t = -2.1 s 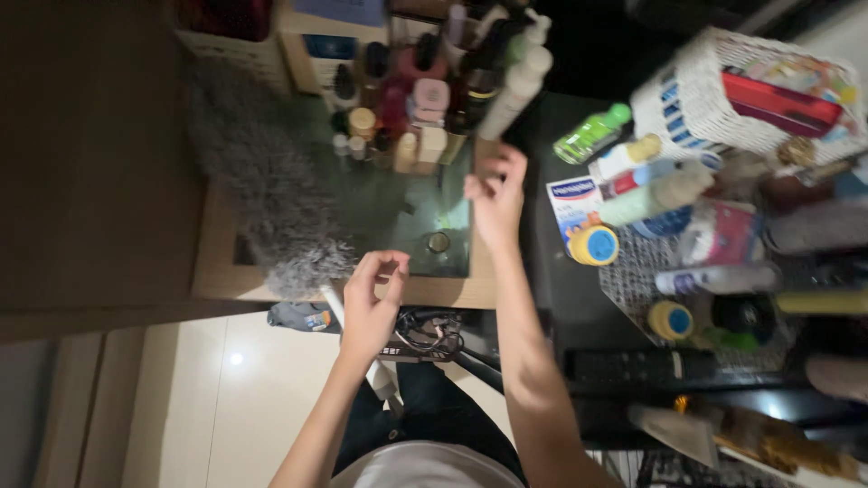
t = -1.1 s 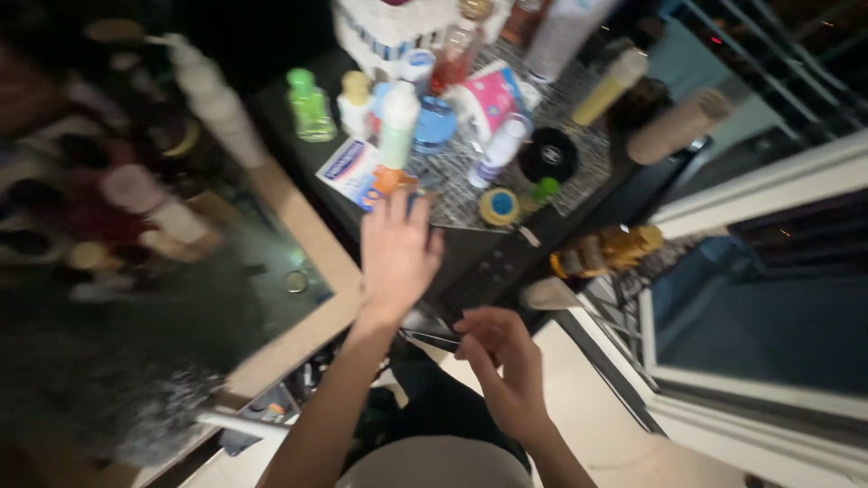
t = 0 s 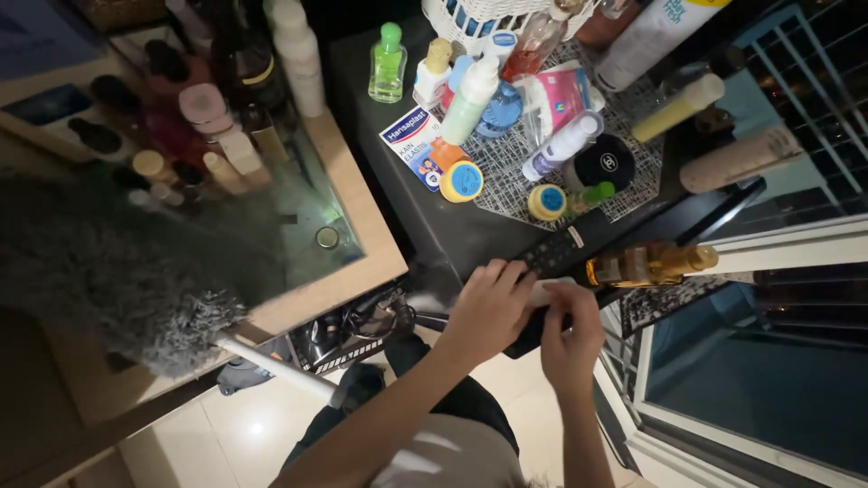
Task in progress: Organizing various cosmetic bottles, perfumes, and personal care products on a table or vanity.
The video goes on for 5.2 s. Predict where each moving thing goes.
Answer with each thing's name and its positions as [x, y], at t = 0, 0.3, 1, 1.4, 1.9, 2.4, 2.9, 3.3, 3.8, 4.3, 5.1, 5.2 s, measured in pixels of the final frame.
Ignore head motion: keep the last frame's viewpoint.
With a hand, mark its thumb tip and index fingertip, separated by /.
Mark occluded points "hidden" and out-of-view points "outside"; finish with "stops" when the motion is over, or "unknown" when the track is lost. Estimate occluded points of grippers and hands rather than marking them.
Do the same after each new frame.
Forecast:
white squeeze tube: [542, 293] [555, 319] [72, 265] [100, 180] [102, 179] hidden hidden hidden [122, 170] stops
amber pump bottle: [648, 264] [648, 264] [648, 264] [648, 264] [648, 264] [648, 264] [638, 270] [563, 261] [280, 308] [300, 117] [289, 92] [286, 90]
left hand: [523, 310]/[529, 275] [530, 330]/[535, 317] [95, 278]/[25, 254] [109, 189]/[77, 153] [110, 203]/[95, 178] [264, 200]/[259, 184] [569, 275]/[579, 244] [477, 311]/[466, 244] [320, 355]/[282, 295] [287, 257]/[280, 239] [278, 281]/[283, 271] [278, 283]/[283, 271]
right hand: [553, 303]/[547, 286] [546, 328]/[548, 302] [231, 307]/[207, 265] [299, 307]/[282, 274] [301, 315]/[281, 283] [412, 279]/[402, 253] [636, 278]/[689, 279] [541, 263]/[569, 247] [293, 356]/[264, 282] [280, 132]/[321, 99] [300, 126]/[326, 76] [299, 125]/[325, 72]

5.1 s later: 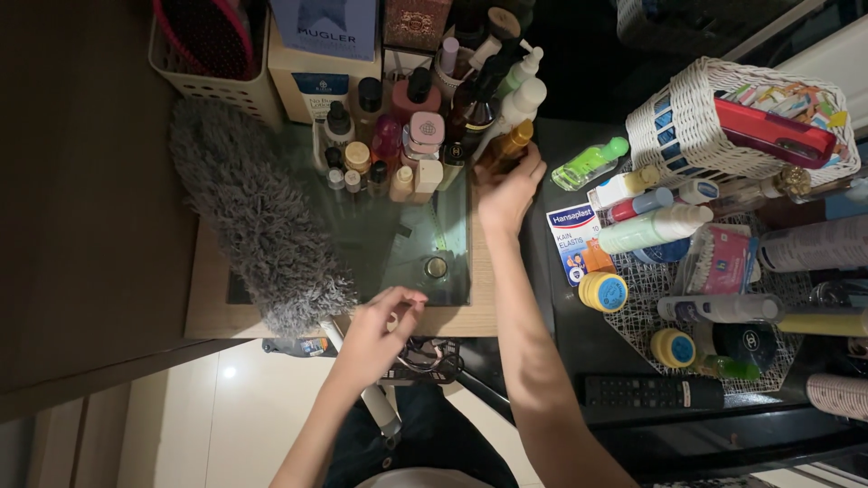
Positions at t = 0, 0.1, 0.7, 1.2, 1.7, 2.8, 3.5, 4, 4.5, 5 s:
pale green bottle with white cap: [654, 228] [654, 228] [654, 228] [654, 228] [654, 228] [516, 200] [508, 181] stops
left hand: [416, 309]/[421, 300] [416, 311]/[422, 301] [492, 215]/[489, 206] [526, 136]/[524, 129] [612, 180]/[618, 150] [539, 209]/[517, 184] [514, 197]/[496, 171] [509, 196]/[481, 149] [614, 179]/[609, 122] [516, 250]/[504, 237]
right hand: [479, 171]/[526, 140] [479, 170]/[529, 137] [490, 154]/[528, 136] [495, 162]/[535, 134] [524, 189]/[555, 164] [558, 230]/[563, 212] [523, 201]/[543, 167] [509, 220]/[536, 192] [640, 203]/[660, 178] [645, 197]/[668, 170]

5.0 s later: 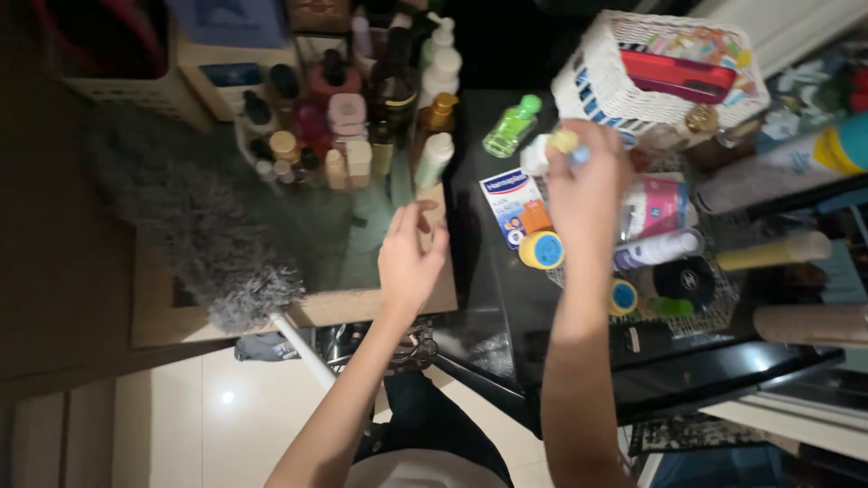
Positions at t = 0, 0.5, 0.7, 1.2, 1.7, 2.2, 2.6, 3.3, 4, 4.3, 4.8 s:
small white bottle with yellow cap: [548, 150] [411, 174] [399, 158] [405, 148] stops
clear green bottle with green cap: [511, 126] [511, 126] [511, 126] [511, 126] [516, 139] [467, 191] [437, 205] [391, 165] stops
small red bottle with light blue cap: [569, 163] [569, 163] [569, 163] [569, 163] [569, 163] [569, 163] [569, 163] [569, 163] [558, 169] [558, 173] [440, 216]
left hand: [441, 224]/[429, 212] [395, 232]/[388, 200] [400, 211]/[392, 183] [406, 201]/[400, 168] [407, 197]/[398, 166] [404, 206]/[414, 149] [401, 212]/[402, 158] [396, 218]/[387, 185] [393, 225]/[383, 196] [400, 230]/[405, 179] [400, 223]/[405, 168]
right hand: [551, 154]/[565, 125] [405, 177]/[400, 160] [397, 156]/[394, 135] [487, 119]/[506, 89] [511, 129]/[523, 119] [459, 181]/[464, 171] [434, 197]/[433, 188] [379, 166]/[374, 142] [552, 170]/[557, 148] [556, 165]/[561, 148] [431, 211]/[431, 189]

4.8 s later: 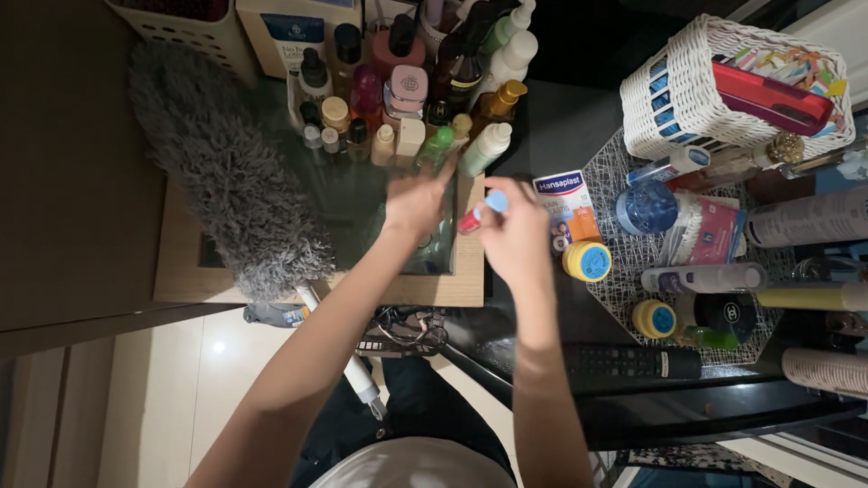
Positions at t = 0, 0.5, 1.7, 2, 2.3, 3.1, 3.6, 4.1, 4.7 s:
small red bottle with light blue cap: [483, 211] [464, 190] [460, 153] stops
yellow jar with blue lid label: [587, 260] [587, 260] [587, 260] [587, 260] [621, 260] [616, 281] stops
slim bottle with lime green cap: [711, 339] [711, 339] [711, 339] [711, 339] [711, 339] [765, 355] [472, 207] [418, 168] [438, 163]
left hand: [437, 213]/[451, 155] [444, 208]/[444, 154] [463, 220]/[444, 186] [558, 273]/[570, 223] [606, 283]/[616, 243] [630, 341]/[647, 293] [452, 315]/[438, 274] [375, 287]/[377, 276] [543, 279]/[547, 266]
right hand: [483, 207]/[486, 184] [461, 194]/[459, 178] [470, 215]/[475, 185] [586, 277]/[592, 255] [685, 349]/[686, 330] [775, 358]/[808, 355] [471, 214]/[480, 197] [417, 178]/[419, 155] [595, 298]/[622, 277]

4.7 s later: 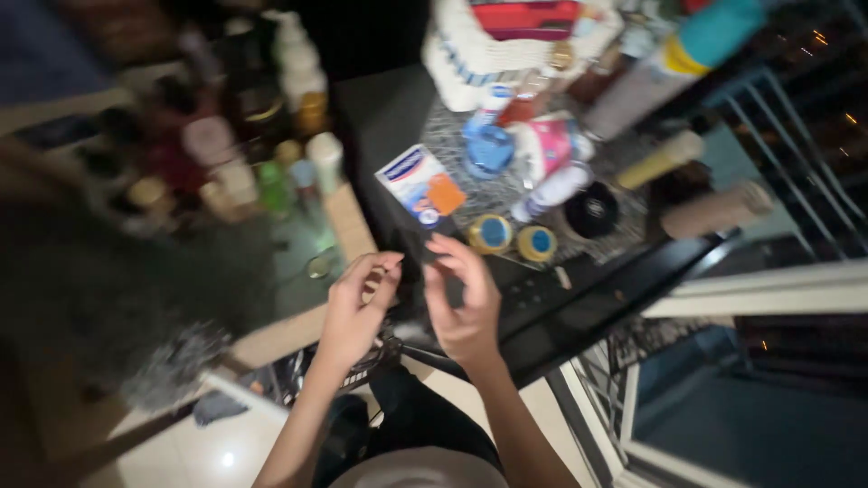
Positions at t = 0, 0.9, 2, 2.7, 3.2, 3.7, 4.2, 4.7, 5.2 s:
round black Chanel jar: [590, 210] [616, 238] [313, 231] [330, 225] stops
round blue jar: [488, 150] [488, 150] [488, 150] [488, 150] [480, 152] [312, 234] [324, 207] stops
left hand: [394, 272]/[396, 258] [397, 291]/[398, 277] [311, 305]/[296, 274] [407, 254]/[411, 244] [490, 175]/[458, 126] [334, 255]/[285, 221] [353, 233]/[310, 192] [484, 277]/[484, 263] [488, 286]/[488, 269]
right hand: [432, 270]/[442, 242] [568, 243]/[646, 216] [292, 266]/[328, 203] [581, 272]/[586, 257] [573, 276]/[576, 260] [365, 310]/[358, 284] [515, 290]/[510, 281] [711, 256]/[713, 247] [712, 221]/[775, 206]

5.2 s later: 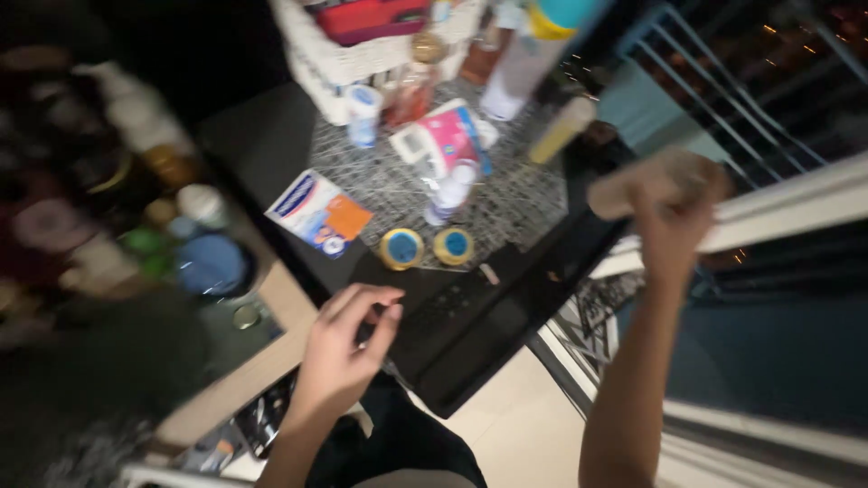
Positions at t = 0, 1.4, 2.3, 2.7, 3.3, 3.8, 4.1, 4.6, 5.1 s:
tall pale pink cylinder: [651, 184] outside outside stops
grey fluffy duster with white handle: hidden outside [258, 356] [238, 336] [217, 368] stops
slim yellow bottle with pale cap: [562, 130] [562, 130] [562, 130] [562, 130] [564, 117] [423, 155] outside outside outside
left hand: [400, 314]/[397, 295] outside [176, 458]/[157, 442] [169, 415]/[125, 381] [335, 318]/[304, 339] [163, 425]/[155, 427] outside outside [77, 485]/[100, 471]
right hand: [632, 189]/[689, 162] outside [116, 411]/[78, 339] [499, 260]/[512, 229] [564, 112]/[584, 80] [413, 176]/[436, 137] outside outside outside

